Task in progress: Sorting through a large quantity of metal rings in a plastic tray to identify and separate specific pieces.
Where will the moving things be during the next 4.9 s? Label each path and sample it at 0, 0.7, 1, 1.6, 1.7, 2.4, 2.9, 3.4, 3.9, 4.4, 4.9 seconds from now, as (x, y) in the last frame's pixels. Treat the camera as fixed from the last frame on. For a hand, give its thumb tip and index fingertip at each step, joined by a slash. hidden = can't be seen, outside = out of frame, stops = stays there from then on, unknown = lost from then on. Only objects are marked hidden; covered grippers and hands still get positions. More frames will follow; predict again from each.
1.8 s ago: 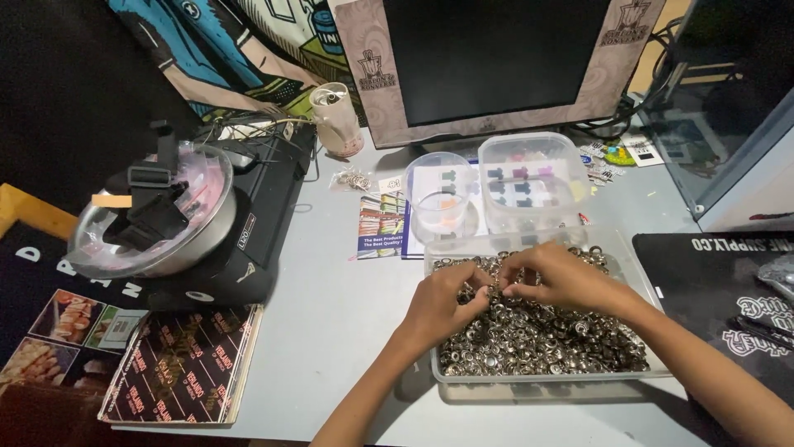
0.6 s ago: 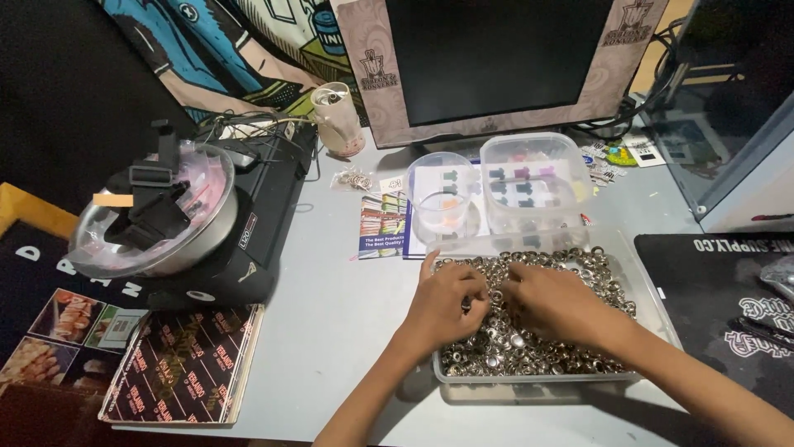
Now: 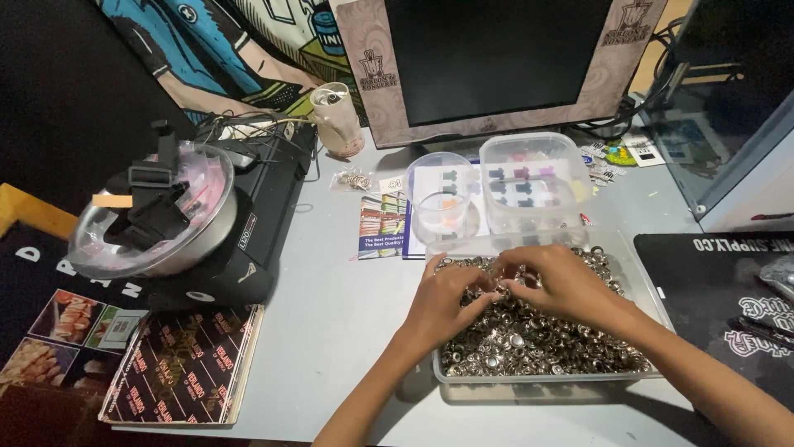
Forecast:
small silver metal ring: (499, 281) (548, 199) hidden hidden hidden hidden hidden hidden hidden hidden hidden
small silver metal ring: hidden hidden hidden hidden hidden hidden hidden hidden (483, 301) (493, 295) (551, 198)
left hand: (496, 296)/(492, 287) (494, 307)/(497, 301) (493, 307)/(497, 301) (490, 308)/(497, 298) (490, 310)/(495, 299) (488, 313)/(496, 305) (482, 321)/(482, 308) (481, 311)/(480, 297) (473, 288)/(479, 280) (471, 288)/(480, 281) (478, 289)/(482, 285)
right hand: (508, 287)/(498, 276) (553, 205)/(551, 199) (555, 280)/(548, 265) (528, 325)/(513, 309) (516, 305)/(503, 289) (534, 312)/(519, 309) (509, 322)/(499, 320) (505, 323)/(491, 316) (504, 325)/(488, 319) (502, 302)/(487, 288) (560, 203)/(551, 198)

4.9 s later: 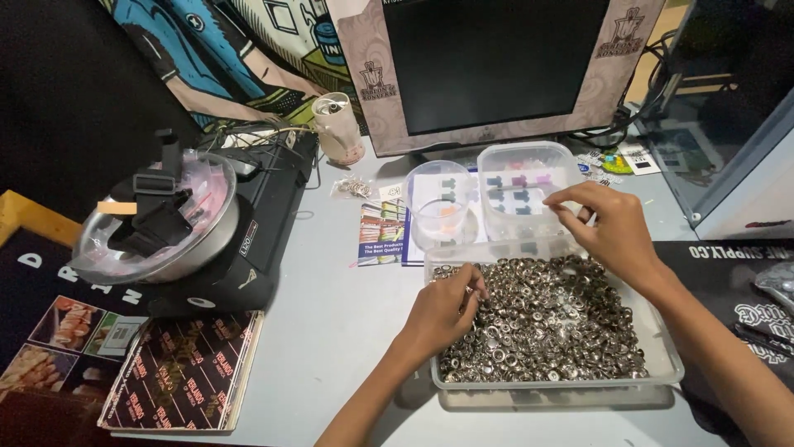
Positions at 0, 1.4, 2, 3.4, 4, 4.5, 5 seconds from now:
small silver metal ring: hidden hidden hidden (503, 292) (499, 271) (540, 214) hidden
left hand: (476, 295)/(480, 290) (474, 311)/(483, 291) (480, 319)/(485, 307) (479, 308)/(480, 296) (490, 309)/(486, 290) (490, 313)/(488, 301) (487, 318)/(488, 306)
right hand: (556, 210)/(547, 205) (557, 309)/(545, 313) (527, 310)/(506, 305) (511, 296)/(494, 283) (505, 275)/(497, 272) (544, 214)/(546, 215) (530, 226)/(535, 230)

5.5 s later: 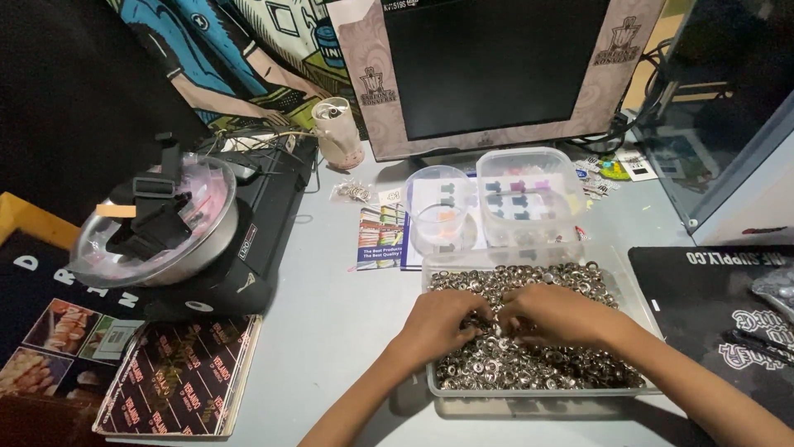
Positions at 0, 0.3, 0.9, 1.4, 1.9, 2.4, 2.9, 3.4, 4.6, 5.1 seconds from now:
small silver metal ring: hidden hidden hidden hidden hidden hidden (497, 305) (491, 301) (448, 207) (445, 211)
left hand: (475, 334)/(485, 317) (473, 325)/(486, 315) (470, 317)/(486, 308) (470, 311)/(485, 307) (472, 312)/(483, 305) (479, 316)/(484, 307) (487, 315)/(493, 290) (490, 311)/(484, 302) (447, 210)/(453, 209) (488, 246)/(492, 240)
right hand: (516, 338)/(512, 331) (532, 304)/(523, 297) (518, 296)/(507, 291) (527, 301)/(514, 293) (520, 331)/(507, 330) (523, 340)/(504, 327) (502, 303)/(493, 297) (502, 299)/(497, 299) (505, 325)/(492, 319) (500, 352)/(484, 346)

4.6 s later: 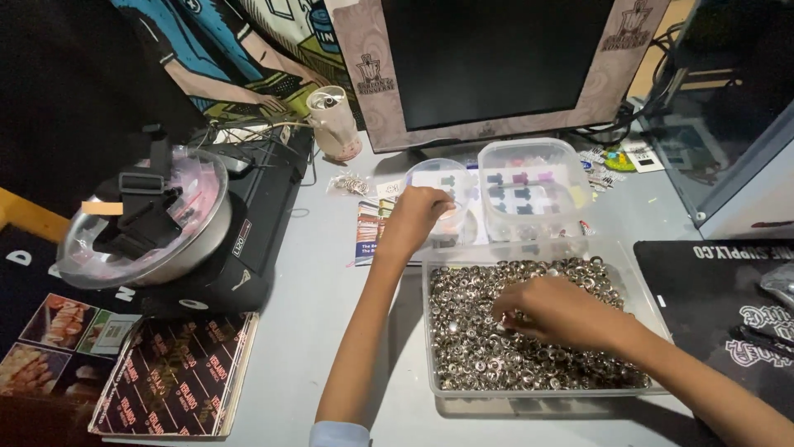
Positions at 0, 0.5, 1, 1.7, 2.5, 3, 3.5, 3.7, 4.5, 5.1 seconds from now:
small silver metal ring: (449, 202) (445, 210) (439, 224) stops
small silver metal ring: hidden hidden hidden hidden (500, 328) (496, 268) (485, 272) (451, 237) (442, 222) hidden
left hand: (448, 206)/(454, 205) (491, 245)/(496, 239) (486, 295)/(496, 286) (477, 290)/(492, 275) (479, 291)/(491, 279) (478, 273)/(493, 268) (488, 276)/(475, 274) (446, 241)/(444, 239) (441, 227)/(438, 225) (488, 278)/(494, 271)
right hand: (509, 327)/(495, 320) (503, 353)/(486, 346) (558, 297)/(541, 291) (519, 317)/(511, 317) (511, 331)/(503, 326) (511, 276)/(504, 268) (503, 285)/(491, 270) (503, 295)/(496, 286) (506, 312)/(500, 307) (495, 346)/(481, 319)

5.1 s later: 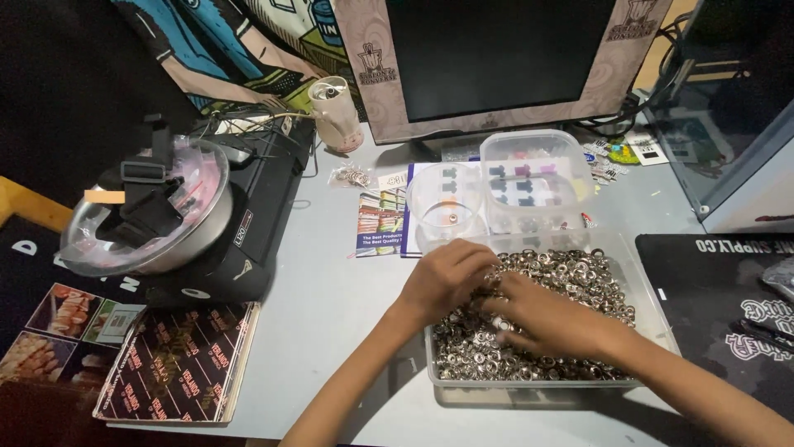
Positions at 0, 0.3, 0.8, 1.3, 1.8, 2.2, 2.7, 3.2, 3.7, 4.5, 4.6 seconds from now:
small silver metal ring: hidden hidden hidden hidden (500, 280) (500, 283) (488, 275) (468, 243) (445, 218) hidden hidden
left hand: (489, 269)/(495, 262) (481, 283)/(489, 275) (478, 283)/(487, 279) (477, 283)/(487, 278) (488, 289)/(492, 281) (492, 288)/(492, 286) (490, 285)/(472, 285) (465, 246)/(463, 248) (443, 219)/(443, 213) (500, 307)/(499, 273) (498, 311)/(498, 276)
right hand: (494, 337)/(482, 310) (524, 361)/(514, 368) (554, 288)/(531, 292) (524, 328)/(505, 327) (520, 290)/(504, 273) (511, 290)/(511, 284) (511, 289)/(504, 285) (509, 296)/(500, 292) (509, 300)/(497, 293) (546, 298)/(547, 258) (550, 306)/(552, 269)

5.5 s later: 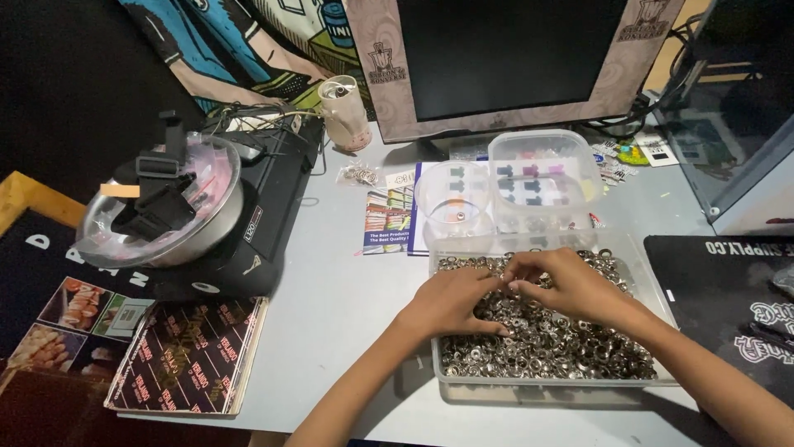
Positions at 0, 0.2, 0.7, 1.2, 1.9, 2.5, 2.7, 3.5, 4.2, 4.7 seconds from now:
small silver metal ring: hidden hidden hidden hidden (511, 302) (507, 281) (502, 276) (455, 189) hidden hidden
left hand: (501, 333)/(499, 289) (499, 323)/(504, 298) (493, 298)/(503, 276) (488, 301)/(501, 283) (493, 298)/(501, 287) (499, 291)/(500, 281) (500, 282)/(493, 278) (451, 197)/(454, 190) (487, 224)/(475, 212) (525, 277)/(522, 270)
right hand: (515, 291)/(507, 287) (525, 281)/(515, 275) (523, 284)/(510, 270) (529, 295)/(518, 289) (517, 304)/(511, 298) (517, 283)/(516, 284) (515, 285)/(514, 287) (515, 309)/(505, 307) (500, 342)/(476, 322) (542, 324)/(542, 335)

